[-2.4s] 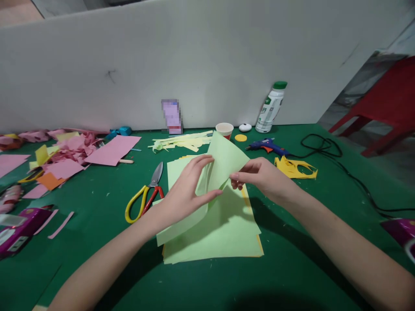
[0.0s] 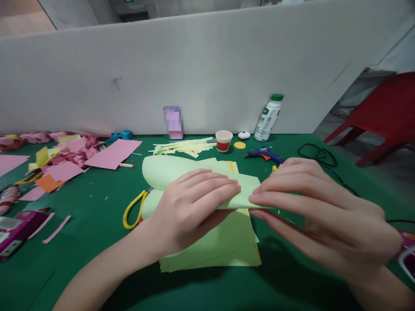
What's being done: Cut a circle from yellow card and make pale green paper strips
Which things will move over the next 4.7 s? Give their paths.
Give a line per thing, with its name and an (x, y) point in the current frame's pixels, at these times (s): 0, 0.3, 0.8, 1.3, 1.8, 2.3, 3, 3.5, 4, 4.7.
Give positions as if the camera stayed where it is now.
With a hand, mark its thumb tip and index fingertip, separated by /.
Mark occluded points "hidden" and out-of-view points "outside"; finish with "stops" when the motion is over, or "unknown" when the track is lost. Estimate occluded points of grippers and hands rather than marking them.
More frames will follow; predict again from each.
folded pale green paper sheet: (207, 173) (190, 159) (232, 257) (221, 220) (217, 222) (266, 199) (315, 212) (271, 204) (294, 210) (262, 201)
left hand: (233, 209)/(244, 195) (251, 198)/(259, 197) (288, 184)/(255, 204) (220, 187)/(193, 192) (215, 201)/(210, 209) (189, 157)/(196, 153) (231, 188)/(234, 190) (183, 164)/(184, 165) (220, 193)/(223, 193) (195, 169)/(197, 170)
right hand: (258, 207)/(249, 211) (280, 201)/(282, 211) (270, 179)/(271, 185) (283, 151)/(283, 156) (231, 190)/(226, 181) (272, 177)/(267, 187) (242, 187)/(239, 195) (256, 179)/(251, 187) (228, 191)/(225, 198) (245, 181)/(243, 192)

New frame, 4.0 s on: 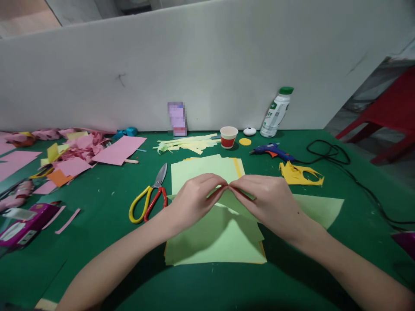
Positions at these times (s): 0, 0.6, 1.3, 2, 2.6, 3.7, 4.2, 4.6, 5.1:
folded pale green paper sheet: (305, 207) (269, 198) (254, 200) (232, 189) (227, 192) (229, 186) (229, 199) (224, 185) (220, 179)
left hand: (225, 189)/(228, 189) (200, 165)/(202, 166) (215, 176)/(215, 178) (215, 179)/(216, 173) (215, 185)/(217, 191) (213, 187)/(212, 191) (217, 195)/(219, 200) (202, 185)/(209, 190) (201, 181)/(204, 189)
right hand: (233, 187)/(230, 195) (252, 177)/(249, 188) (241, 183)/(240, 193) (234, 179)/(229, 182) (231, 183)/(229, 187) (265, 161)/(255, 161) (229, 190)/(224, 194) (251, 164)/(246, 169) (300, 135)/(290, 138)

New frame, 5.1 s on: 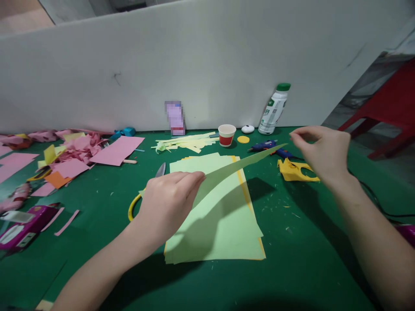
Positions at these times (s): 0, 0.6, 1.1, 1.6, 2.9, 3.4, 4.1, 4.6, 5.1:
folded pale green paper sheet: (217, 177) (225, 192) (228, 191) (264, 185) (225, 174) (227, 164) (219, 209) (218, 227) (235, 247)
left hand: (198, 179)/(201, 187) (216, 190)/(226, 191) (206, 177)/(210, 182) (179, 157)/(179, 164) (194, 165)/(189, 171) (182, 151)/(190, 148) (200, 164)/(203, 154) (249, 193)/(244, 191) (267, 193)/(253, 211)
right hand: (296, 131)/(287, 135) (235, 191)/(234, 199) (245, 190)/(253, 203) (264, 163)/(265, 175) (252, 155)/(246, 152) unknown

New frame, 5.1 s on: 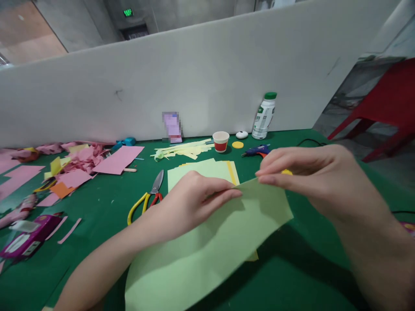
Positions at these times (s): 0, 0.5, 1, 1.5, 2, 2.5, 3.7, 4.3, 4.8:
folded pale green paper sheet: (211, 238) (212, 209) (236, 190) (222, 199) (218, 201) (227, 197) (223, 199) (232, 196) (224, 191)
left hand: (238, 192)/(230, 209) (207, 193)/(208, 200) (182, 166)/(186, 167) (211, 197)/(215, 194) (208, 193)/(212, 194) (204, 185)/(206, 182) (207, 190)/(212, 187) (196, 179)/(200, 182) (199, 180)/(199, 172)
right hand: (256, 173)/(262, 178) (235, 177)/(229, 170) (238, 177)/(233, 185) (222, 193)/(218, 199) (223, 195)/(222, 204) unknown

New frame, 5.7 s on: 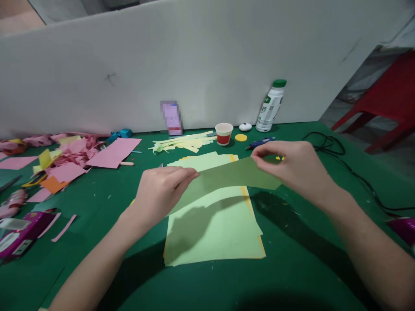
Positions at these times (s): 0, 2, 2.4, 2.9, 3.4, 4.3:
folded pale green paper sheet: (217, 180) (203, 207) (198, 200) (205, 206) (203, 208) (190, 207)
red and yellow handled scissors: hidden hidden (204, 183) (258, 190) (230, 195) hidden
right hand: (256, 157)/(255, 163) (223, 183)/(229, 188) (199, 192)/(200, 176) (239, 179)/(227, 181) (219, 187)/(211, 192) unknown

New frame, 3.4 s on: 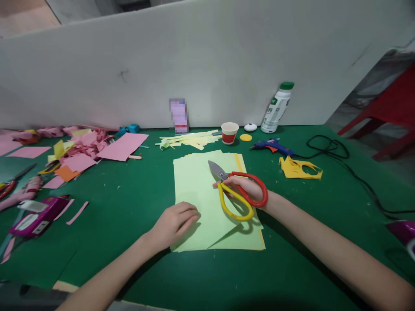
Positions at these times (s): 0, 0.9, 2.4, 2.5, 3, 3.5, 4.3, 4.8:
folded pale green paper sheet: (207, 200) (195, 199) (194, 143) (191, 148) (190, 144) (193, 151) (189, 139) (197, 146)
red and yellow handled scissors: (235, 188) hidden (270, 212) (271, 210) (263, 207) (263, 207) (241, 227) (240, 227)
left hand: (192, 214)/(200, 214) (194, 205)/(193, 207) (171, 137)/(177, 135) (173, 141)/(177, 134) (172, 150)/(178, 130) (179, 143)/(180, 127) (172, 136)/(175, 126) (183, 142)/(185, 132)

